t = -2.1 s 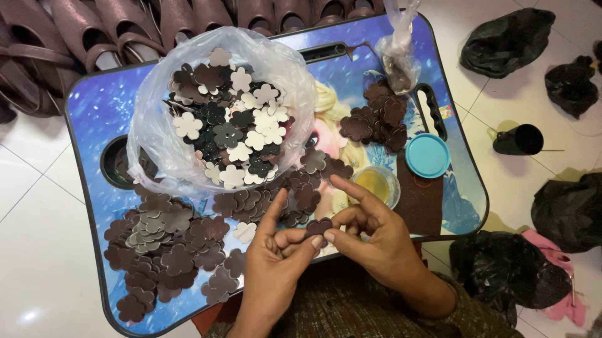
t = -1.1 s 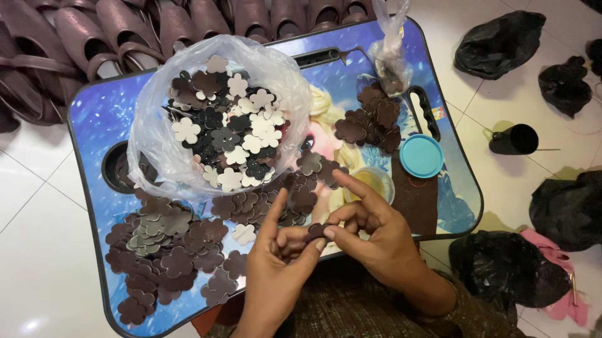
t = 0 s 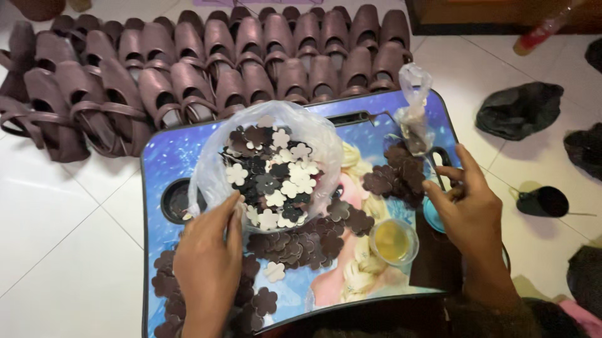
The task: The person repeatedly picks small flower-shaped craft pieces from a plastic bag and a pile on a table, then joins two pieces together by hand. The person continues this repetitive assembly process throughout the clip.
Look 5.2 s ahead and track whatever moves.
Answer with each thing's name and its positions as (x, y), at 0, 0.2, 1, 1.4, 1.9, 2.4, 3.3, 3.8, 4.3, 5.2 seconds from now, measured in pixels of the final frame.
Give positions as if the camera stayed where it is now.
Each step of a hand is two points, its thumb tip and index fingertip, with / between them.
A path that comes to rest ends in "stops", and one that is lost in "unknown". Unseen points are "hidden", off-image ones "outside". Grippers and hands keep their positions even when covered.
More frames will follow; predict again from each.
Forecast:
clear plastic bag of flower cutouts: (268, 167) (268, 167) (283, 162) (276, 166) (276, 166) (276, 166) (276, 166) (271, 168) (264, 164) (264, 164)
left hand: (239, 212)/(233, 195) (240, 185)/(226, 170) (220, 159)/(209, 141) (239, 183)/(237, 167) (231, 182)/(226, 161) (250, 169)/(246, 165) (270, 186)/(249, 164) (265, 217)/(248, 197) (285, 183)/(275, 169) (273, 217)/(272, 201)
right hand: (427, 185)/(462, 147) (439, 183)/(480, 150) (439, 186)/(475, 157) (437, 185)/(471, 156) (433, 187)/(466, 157) (432, 187)/(466, 157) (435, 188)/(468, 158) (433, 187)/(466, 157) (433, 188)/(464, 159) (371, 287)/(382, 250)

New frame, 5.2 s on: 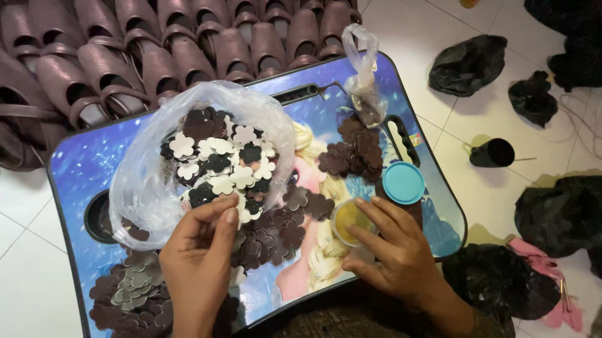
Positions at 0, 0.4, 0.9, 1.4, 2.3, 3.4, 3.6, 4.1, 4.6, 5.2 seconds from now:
brown flower cutout with white back: (229, 198) (254, 235) (287, 240) (307, 248) (310, 254) (340, 266) (342, 265) (345, 266) (336, 266) (334, 276)
left hand: (231, 213)/(229, 195) (248, 237)/(239, 213) (281, 250)/(265, 218) (294, 257)/(278, 222) (297, 266)/(274, 224) (298, 239)/(283, 218) (290, 238)/(277, 219) (304, 205)/(289, 187) (286, 235)/(271, 218) (285, 253)/(287, 242)
right hand: (342, 265)/(350, 227) (343, 263)/(357, 225) (355, 265)/(367, 240) (352, 275)/(338, 256) (335, 274)/(315, 260) (357, 273)/(369, 229) (361, 272)/(372, 227) (361, 272)/(373, 228) (354, 270)/(365, 227) (354, 278)/(354, 220)

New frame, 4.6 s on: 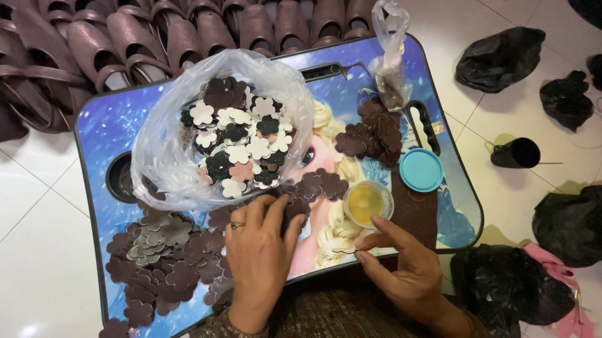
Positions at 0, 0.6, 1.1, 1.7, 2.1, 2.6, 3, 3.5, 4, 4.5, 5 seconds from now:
brown flower cutout with white back: (344, 251) (341, 259) (352, 245) (322, 247) (320, 250) (319, 252) (316, 247) (316, 246) (318, 246) stops
brown flower cutout: hidden (309, 235) (295, 228) (311, 247) (315, 252) (317, 253) (316, 249) stops
left hand: (297, 216)/(283, 197) (294, 233)/(297, 223) (283, 229)/(287, 210) (283, 235)/(300, 208) (290, 237)/(305, 213) (290, 240)/(299, 214) (311, 250)/(292, 209) (312, 250)/(283, 207) (314, 252)/(281, 208) (308, 249)/(281, 210) (314, 262)/(281, 213)
right hand: (362, 257)/(377, 215) (361, 264)/(366, 207) (369, 247)/(382, 192) (339, 244)/(342, 185) (334, 245)/(333, 186) (332, 247)/(333, 187) (341, 240)/(347, 181) (328, 254)/(334, 196) (329, 251)/(334, 195) (330, 249)/(335, 195) (332, 246)/(336, 192)

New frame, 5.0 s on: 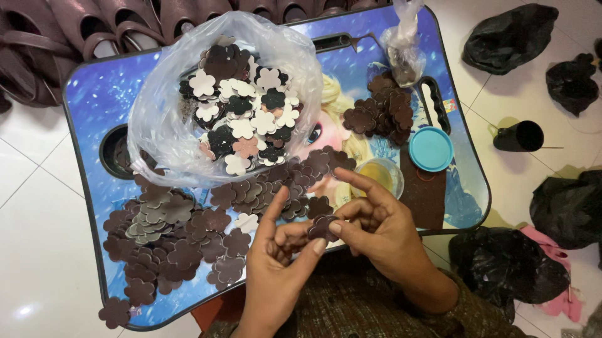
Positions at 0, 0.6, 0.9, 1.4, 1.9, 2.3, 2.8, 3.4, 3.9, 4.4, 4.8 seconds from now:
brown flower cutout with white back: (325, 228) (314, 228) (318, 229) (322, 236) (377, 165) hidden hidden hidden hidden hidden hidden
brown flower cutout: (324, 229) (314, 229) (318, 231) (322, 238) (377, 166) hidden hidden hidden hidden hidden hidden
left hand: (317, 243)/(283, 193) (308, 236)/(276, 192) (311, 241)/(276, 195) (318, 245)/(284, 199) (285, 212)/(270, 175) (232, 166)/(222, 139) (235, 152)/(223, 122) (235, 103)/(207, 65) (227, 157)/(218, 148) (253, 150)/(246, 148) (212, 130)/(210, 132)
right hand: (336, 227)/(340, 173) (340, 219)/(340, 173) (328, 234)/(331, 177) (335, 240)/(346, 178) (389, 170)/(409, 112) (400, 127)/(437, 71) (429, 126)/(470, 93) stops

